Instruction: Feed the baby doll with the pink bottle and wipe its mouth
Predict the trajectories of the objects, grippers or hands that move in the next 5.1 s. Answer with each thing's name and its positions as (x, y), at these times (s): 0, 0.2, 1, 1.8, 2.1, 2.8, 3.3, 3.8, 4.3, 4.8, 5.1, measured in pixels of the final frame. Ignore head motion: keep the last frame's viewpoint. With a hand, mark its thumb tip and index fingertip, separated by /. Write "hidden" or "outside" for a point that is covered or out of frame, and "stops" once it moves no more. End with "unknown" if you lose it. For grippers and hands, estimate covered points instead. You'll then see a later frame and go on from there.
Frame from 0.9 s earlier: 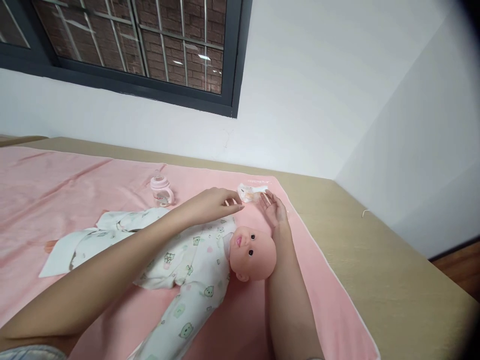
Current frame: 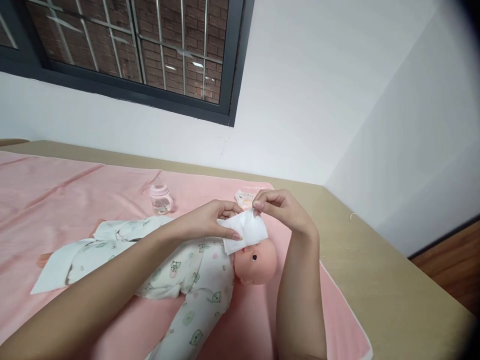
white tissue: (245, 230) (239, 231) (223, 226) (218, 219) (221, 226) (232, 245) (231, 242) (231, 238) (233, 235) (238, 234) (239, 233)
left hand: (244, 239)/(247, 224) (240, 240)/(234, 236) (229, 236)/(226, 234) (230, 222)/(234, 222) (232, 229)/(225, 233) (232, 249)/(219, 243) (234, 246)/(221, 242) (236, 242)/(221, 239) (235, 238)/(223, 239) (237, 237)/(242, 242) (232, 235)/(244, 238)
right hand: (255, 207)/(258, 217) (248, 219)/(253, 218) (240, 218)/(233, 215) (235, 218)/(226, 217) (251, 201)/(244, 199) (251, 213)/(249, 212) stops

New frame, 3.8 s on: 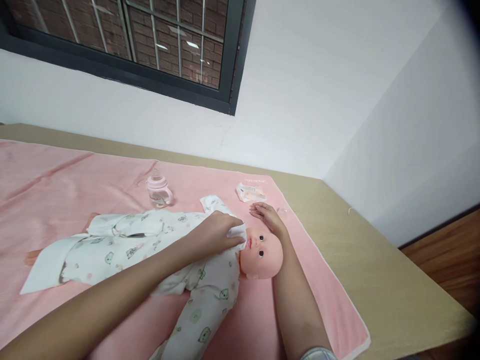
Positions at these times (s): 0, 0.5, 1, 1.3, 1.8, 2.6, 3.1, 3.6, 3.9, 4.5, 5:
white tissue: (239, 235) (241, 232) (244, 230) (245, 228) (246, 232) (248, 233) (247, 229) (245, 233) (247, 238) (245, 236) (244, 230)
left hand: (242, 238)/(226, 235) (240, 233)/(229, 235) (242, 232)/(247, 237) (237, 231)/(249, 233) (231, 237)/(252, 241) (232, 236)/(252, 241) (231, 233)/(251, 236) (239, 239)/(246, 243) (243, 245)/(245, 251) (241, 242)/(244, 246) (243, 238)/(245, 242)

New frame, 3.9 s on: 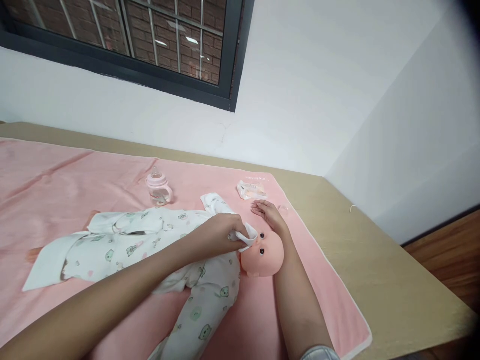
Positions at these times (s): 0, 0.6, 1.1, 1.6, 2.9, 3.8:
white tissue: (247, 236) (246, 233) (245, 228) (246, 225) (253, 235) (250, 226)
left hand: (244, 243)/(246, 249) (241, 240)/(245, 244) (243, 236)/(246, 240) (242, 231)/(249, 236) (241, 241)/(255, 245) (241, 232)/(254, 235)

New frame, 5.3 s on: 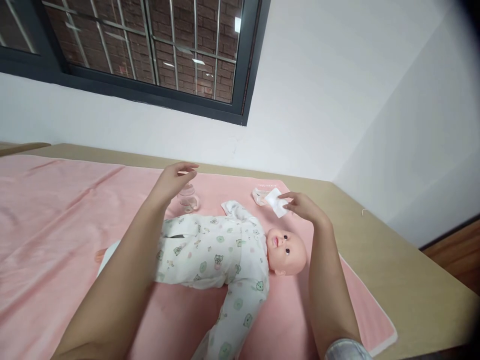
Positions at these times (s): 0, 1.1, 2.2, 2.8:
pink baby bottle: (187, 198) (187, 198) (205, 187) (251, 199)
clear bottle cap: hidden (296, 202) (302, 200) (286, 184)
white tissue: (276, 202) (268, 195) (268, 195) hidden
left hand: (198, 173)/(198, 168) (191, 186)/(179, 173) (212, 190)/(206, 176) (253, 208)/(252, 188)
right hand: (286, 207)/(278, 200) (297, 199)/(293, 193) (297, 198)/(304, 195) (274, 196)/(282, 173)

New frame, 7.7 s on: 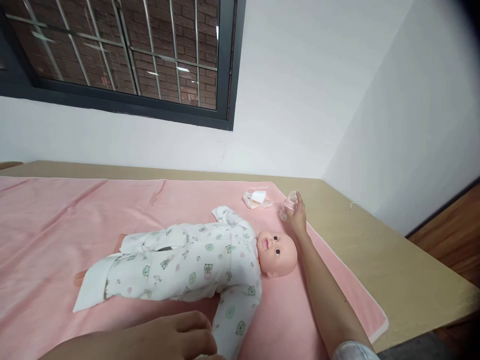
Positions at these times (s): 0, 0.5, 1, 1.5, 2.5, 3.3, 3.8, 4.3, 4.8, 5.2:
pink baby bottle: (289, 208) (290, 209) (283, 196) (241, 209) (193, 197) (179, 206) stops
clear bottle cap: (293, 198) (296, 200) (290, 183) (252, 191) (295, 188) (280, 216) stops
right hand: (287, 208)/(298, 193) (290, 207)/(302, 194) (281, 194)/(298, 175) (241, 216)/(260, 181) (291, 193)/(303, 183) (279, 218)/(287, 208) (281, 215)/(287, 208) (283, 212)/(287, 207) (289, 208)/(288, 200) (281, 210)/(279, 200)

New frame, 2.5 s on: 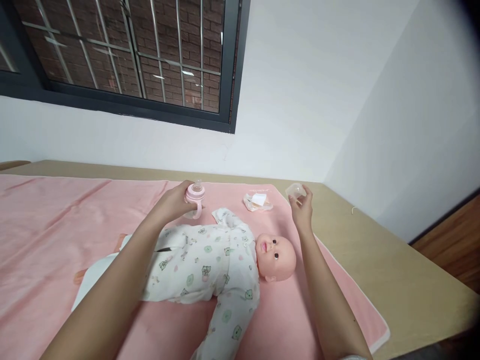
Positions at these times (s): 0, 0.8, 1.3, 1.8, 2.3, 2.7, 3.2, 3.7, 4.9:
baby doll in white printed pajamas: (197, 263) (197, 263) (197, 263) (197, 263) (197, 263) (197, 263) (212, 273) (210, 269) (195, 271)
pink baby bottle: (193, 199) (179, 207) stops
clear bottle cap: (295, 192) (280, 219) stops
left hand: (197, 205)/(197, 190) (176, 213)/(180, 200) (175, 217)/(176, 205) unknown
right hand: (291, 196)/(303, 186) (279, 221)/(287, 211) (281, 218)/(287, 212) (283, 216)/(288, 211) (289, 212)/(288, 204) (281, 214)/(280, 203) (277, 217)/(272, 207) (227, 208)/(230, 208) (254, 256)/(247, 250)

